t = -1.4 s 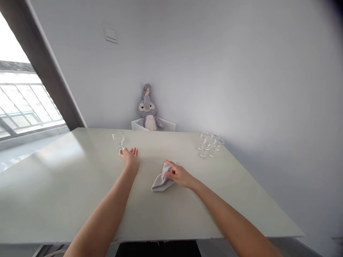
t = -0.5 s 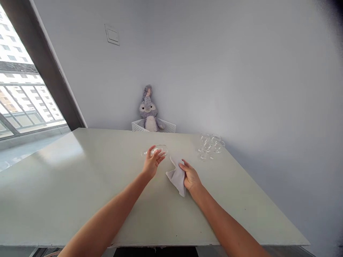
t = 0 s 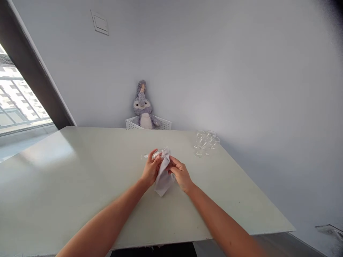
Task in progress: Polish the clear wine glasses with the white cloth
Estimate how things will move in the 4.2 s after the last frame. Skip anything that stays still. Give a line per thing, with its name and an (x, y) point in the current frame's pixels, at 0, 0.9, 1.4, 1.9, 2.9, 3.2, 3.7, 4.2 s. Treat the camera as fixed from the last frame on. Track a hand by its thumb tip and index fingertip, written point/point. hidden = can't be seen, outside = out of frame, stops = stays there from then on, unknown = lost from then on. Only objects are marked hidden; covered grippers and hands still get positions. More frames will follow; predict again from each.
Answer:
white cloth: (164, 176) (173, 180) (169, 174) (170, 172) (171, 170) (172, 180) (173, 174) (173, 174)
clear wine glass: (158, 154) (168, 165) stops
left hand: (159, 157)/(158, 151) (166, 170)/(163, 171) (165, 168)/(166, 161) (167, 167)/(168, 158) (166, 166)/(167, 161) (165, 171)/(165, 168) (164, 170)/(164, 165) (164, 166)/(163, 164)
right hand: (169, 168)/(166, 156) (175, 175)/(170, 171) (174, 171)/(169, 166) (175, 168)/(171, 164) (176, 163)/(173, 165) (175, 174)/(175, 176) (174, 170)/(175, 170) (174, 168)/(173, 167)

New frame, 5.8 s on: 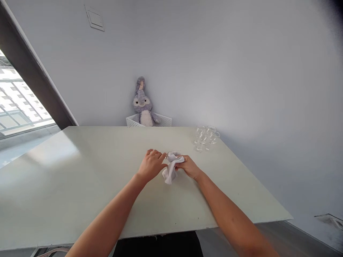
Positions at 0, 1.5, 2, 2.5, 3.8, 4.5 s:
white cloth: (171, 168) (157, 140) (148, 154) (152, 157) (156, 147) (147, 161)
clear wine glass: (170, 158) (155, 142) (156, 142) (146, 146) (142, 145) (137, 146)
left hand: (166, 162)/(165, 160) (152, 152)/(154, 149) (154, 152)/(154, 149) (150, 147)/(145, 143) (148, 147)/(140, 142) (145, 146)/(131, 140)
right hand: (174, 166)/(172, 166) (162, 134)/(158, 138) (153, 148)/(151, 150) (157, 155)/(156, 155) (159, 147)/(158, 144) (146, 170)/(144, 168)

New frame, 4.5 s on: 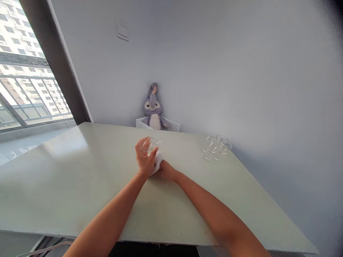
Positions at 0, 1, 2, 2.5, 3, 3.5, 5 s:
white cloth: (157, 162) (159, 186) stops
clear wine glass: (149, 146) (184, 144) (154, 140) (125, 136) stops
clear wine glass: (207, 149) (207, 149) (207, 149) (208, 150) (181, 144) (138, 137) (138, 137)
clear wine glass: hidden hidden hidden hidden hidden (214, 148) (139, 140)
left hand: (156, 148)/(144, 140) (172, 164)/(171, 162) (178, 180)/(179, 182) (181, 179)/(182, 180) (180, 180)/(181, 180) (179, 179)/(181, 181) (146, 152)/(142, 147)
right hand: (154, 172)/(152, 170) (183, 150)/(182, 150) (160, 150)/(158, 144) (208, 158)/(210, 156) (179, 148)/(179, 146) (186, 152)/(189, 147) (212, 154)/(215, 152)

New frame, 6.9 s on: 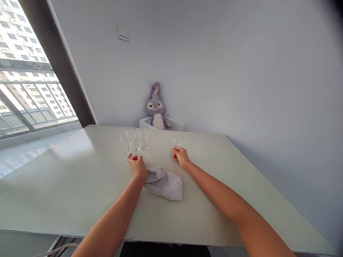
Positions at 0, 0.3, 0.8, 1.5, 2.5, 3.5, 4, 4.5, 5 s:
white cloth: (164, 184) (164, 184) (167, 187) (172, 198) (173, 199) (178, 188) (186, 190) (182, 197) (169, 157)
clear wine glass: (177, 145) (160, 144) (149, 146) (132, 153) stops
left hand: (141, 157)/(133, 154) (143, 155)/(136, 151) (155, 165)/(156, 162) (170, 175)/(172, 176) (170, 174)/(171, 176) (168, 171)/(169, 167) (170, 167)/(168, 165) (158, 154)/(157, 148) (155, 157)/(154, 152)
right hand: (173, 150)/(174, 148) (157, 150)/(158, 148) (150, 153)/(150, 151) (130, 160)/(130, 156) (149, 146)/(149, 141) (186, 182)/(186, 179) (199, 184)/(195, 178) (193, 191)/(188, 180) (164, 164)/(163, 154)

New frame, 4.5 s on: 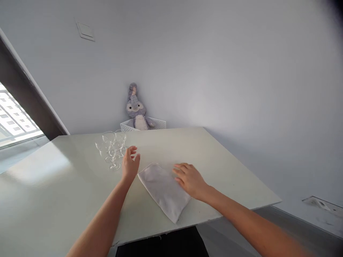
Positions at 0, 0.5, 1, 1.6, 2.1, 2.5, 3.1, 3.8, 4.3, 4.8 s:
white cloth: (164, 190) (151, 156) (194, 140) (188, 151) (156, 168) (158, 168) (183, 149) (171, 156) (173, 164) (172, 159)
clear wine glass: (111, 157) (111, 157) (111, 157) (111, 157) (111, 157) (109, 155) (155, 148) (166, 152) stops
left hand: (139, 155)/(137, 149) (137, 158)/(135, 153) (139, 160)/(137, 155) (138, 160)/(135, 154) (114, 162)/(115, 161) (96, 156)/(108, 154) (153, 148)/(152, 145) (163, 159)/(162, 150) (162, 161)/(161, 155) (164, 159)/(162, 151)
right hand: (175, 182)/(170, 173) (148, 163)/(147, 154) (191, 143)/(193, 138) (185, 155)/(186, 148) (157, 172)/(153, 167) (159, 171)/(156, 168) (188, 146)/(180, 144) (173, 152)/(172, 157) (175, 153)/(167, 157) (171, 160)/(166, 159)

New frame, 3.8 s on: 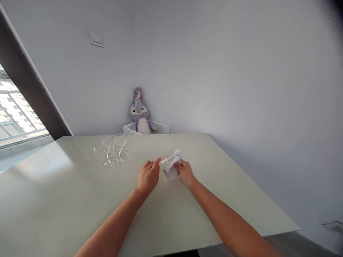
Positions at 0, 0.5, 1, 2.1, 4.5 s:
white cloth: (171, 166) (172, 176) (171, 171) (173, 175) (172, 164)
left hand: (162, 169)/(161, 158) (161, 171)/(161, 164) (163, 169)/(161, 161) (166, 173)/(165, 165) (162, 172)/(164, 166)
right hand: (174, 162)/(172, 167) (175, 163)/(167, 167) (170, 171)/(165, 170) (172, 176)/(172, 176) (173, 163)/(169, 163)

